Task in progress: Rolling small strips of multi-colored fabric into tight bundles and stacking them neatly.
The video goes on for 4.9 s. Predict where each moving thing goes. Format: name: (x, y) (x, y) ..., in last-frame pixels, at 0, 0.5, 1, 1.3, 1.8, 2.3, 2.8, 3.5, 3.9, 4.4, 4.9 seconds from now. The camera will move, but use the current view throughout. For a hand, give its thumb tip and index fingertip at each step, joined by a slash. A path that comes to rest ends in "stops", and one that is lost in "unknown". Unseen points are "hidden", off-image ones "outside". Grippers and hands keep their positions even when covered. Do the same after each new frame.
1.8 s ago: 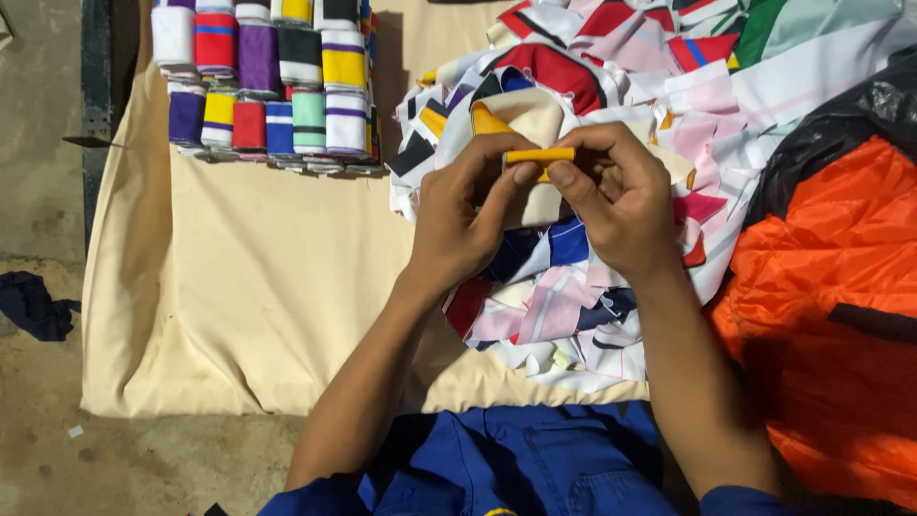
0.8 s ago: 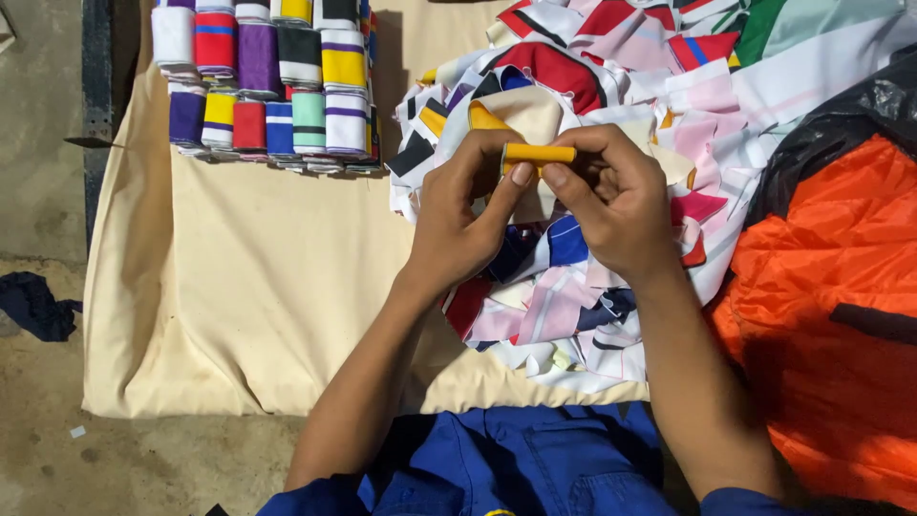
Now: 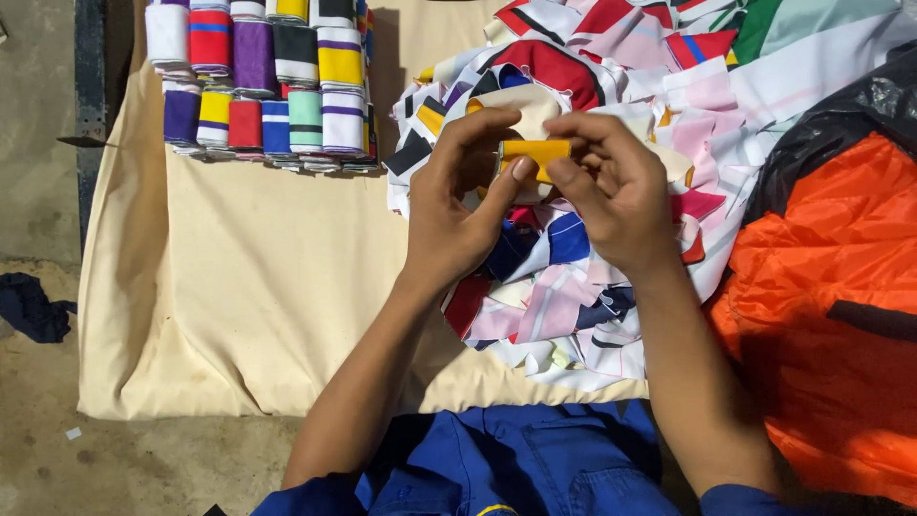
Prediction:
left hand: (524, 158)/(511, 108) (514, 149)/(518, 122) (518, 150)/(518, 129) (530, 156)/(526, 129) (538, 162)/(532, 132) (531, 166)/(530, 137) (505, 159)/(536, 143) (527, 158)/(528, 132) (525, 155)/(525, 140) (530, 154)/(529, 130) (519, 157)/(525, 131)
right hand: (560, 163)/(556, 121) (551, 161)/(550, 141) (552, 166)/(557, 137) (559, 163)/(558, 145) (554, 159)/(554, 142) (553, 158)/(553, 143) (570, 157)/(563, 148) (561, 156)/(554, 135) stops

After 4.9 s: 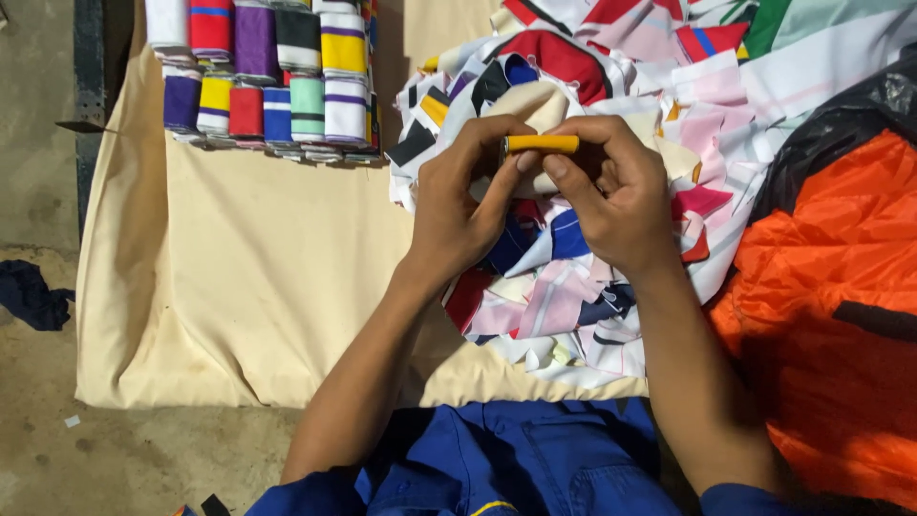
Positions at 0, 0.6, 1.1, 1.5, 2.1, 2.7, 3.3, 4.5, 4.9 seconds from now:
right hand: (553, 154)/(552, 130) (570, 150)/(568, 138) (591, 152)/(562, 135) (557, 153)/(559, 127) (561, 150)/(561, 131) (569, 149)/(568, 126) (583, 151)/(561, 120) (557, 148)/(548, 128) (565, 153)/(557, 135)

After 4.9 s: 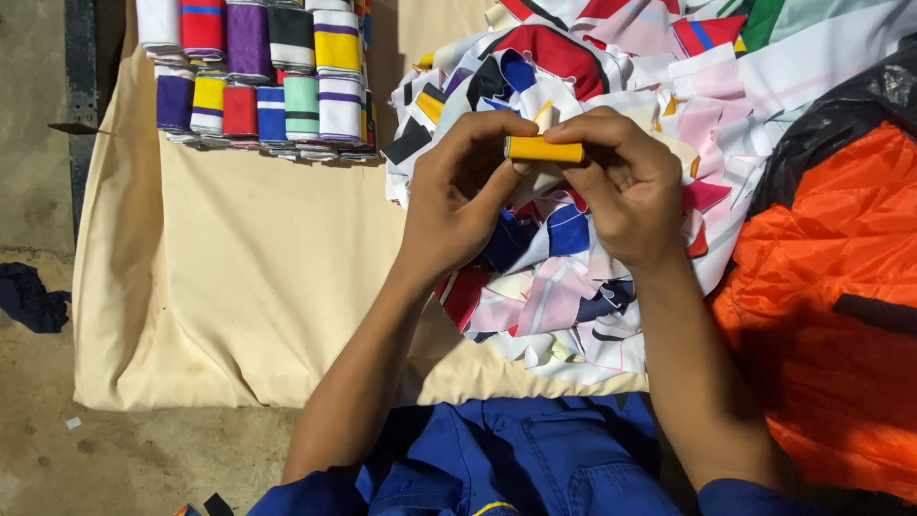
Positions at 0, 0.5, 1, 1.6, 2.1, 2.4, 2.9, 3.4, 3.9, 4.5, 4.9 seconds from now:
left hand: (523, 154)/(530, 120) (499, 143)/(520, 96) (537, 160)/(536, 128) (530, 156)/(528, 127) (557, 204)/(526, 72) (571, 208)/(508, 67) (524, 148)/(527, 120) (517, 150)/(527, 118) (527, 161)/(522, 96) (525, 149)/(527, 118) (525, 158)/(526, 123)
right hand: (564, 152)/(556, 134) (577, 151)/(566, 129) (571, 150)/(562, 129) (574, 152)/(573, 127) (566, 158)/(560, 139) (555, 152)/(553, 138) (562, 147)/(574, 100) (563, 151)/(559, 123) (577, 162)/(562, 133) (559, 147)/(552, 124) (561, 152)/(555, 126)

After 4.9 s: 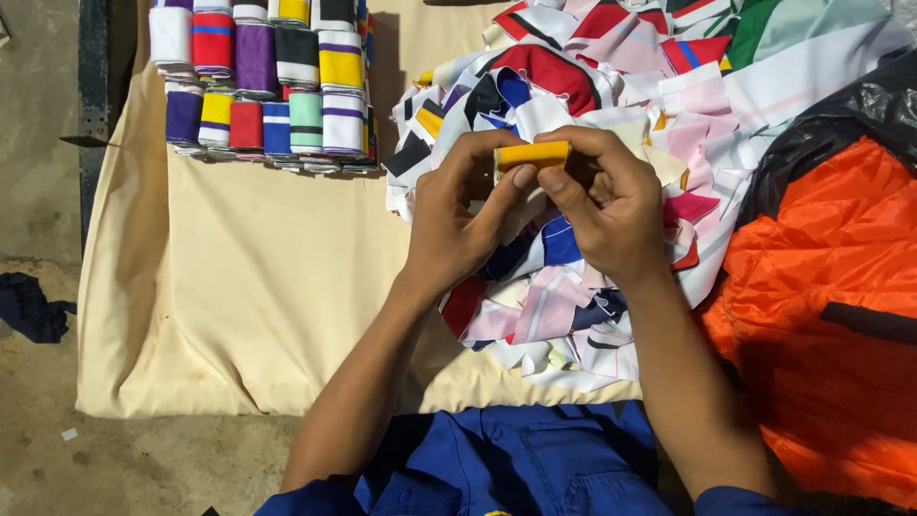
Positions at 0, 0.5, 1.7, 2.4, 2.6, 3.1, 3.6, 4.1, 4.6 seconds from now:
yellow and cream fabric strip roll: (532, 155) (542, 169) (536, 149) (562, 154) (581, 148) (601, 134) (611, 127) (552, 150) (537, 154)
left hand: (519, 171)/(519, 138) (525, 184)/(538, 142) (517, 166)/(519, 132) (541, 190)/(531, 122) (555, 203)/(550, 157) (551, 207)/(539, 215) (540, 213)/(546, 200) (533, 179)/(510, 128) (513, 168)/(510, 137)
right hand: (554, 165)/(547, 141) (566, 170)/(562, 148) (557, 159)/(544, 128) (581, 159)/(587, 136) (598, 158)/(607, 132) (623, 143)/(634, 117) (629, 142)/(647, 111) (581, 155)/(586, 133) (548, 169)/(550, 140)

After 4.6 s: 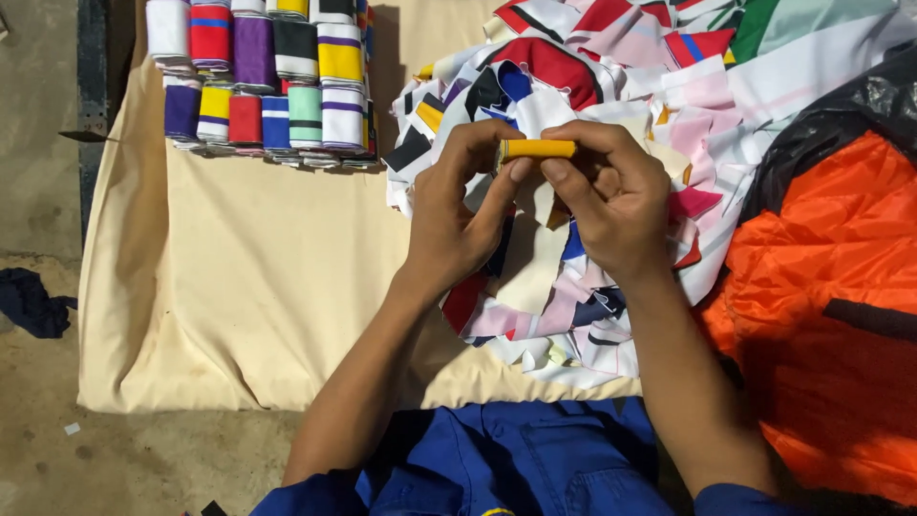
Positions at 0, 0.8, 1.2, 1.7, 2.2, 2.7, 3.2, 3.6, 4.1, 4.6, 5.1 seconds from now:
left hand: (513, 163)/(510, 132) (522, 159)/(514, 107) (521, 159)/(522, 130) (523, 162)/(526, 129) (531, 170)/(521, 108) (523, 158)/(520, 124) (519, 157)/(525, 126) (524, 163)/(529, 128) (526, 169)/(521, 109) (522, 159)/(506, 116) (524, 171)/(505, 116)
right hand: (548, 165)/(550, 135) (555, 156)/(556, 113) (553, 154)/(549, 132) (557, 155)/(552, 133) (566, 164)/(551, 138) (554, 153)/(542, 118) (555, 147)/(540, 111) (561, 159)/(549, 133) (563, 156)/(553, 140) (554, 153)/(553, 110) (551, 153)/(546, 120)

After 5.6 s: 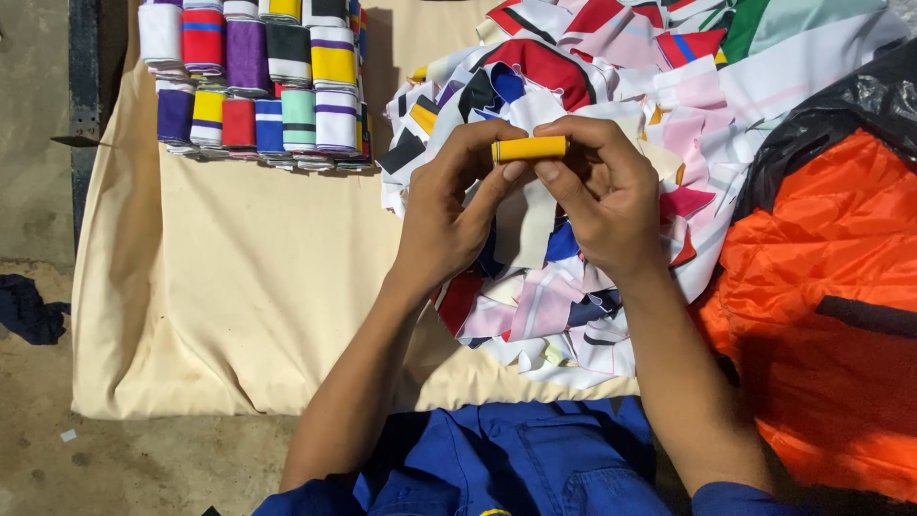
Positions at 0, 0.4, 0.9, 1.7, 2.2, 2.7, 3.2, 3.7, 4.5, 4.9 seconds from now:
left hand: (513, 164)/(516, 126) (515, 164)/(512, 114) (521, 162)/(520, 132) (516, 168)/(514, 131) (517, 165)/(507, 109) (515, 160)/(517, 137) (540, 186)/(516, 99) (511, 156)/(513, 125) (523, 165)/(516, 110) (522, 161)/(520, 129)
right hand: (549, 161)/(547, 129) (553, 173)/(546, 132) (545, 161)/(541, 131) (547, 168)/(546, 136) (549, 169)/(546, 133) (537, 159)/(535, 134) (534, 163)/(524, 145) (543, 151)/(529, 115) (552, 165)/(540, 133) (546, 156)/(545, 127)

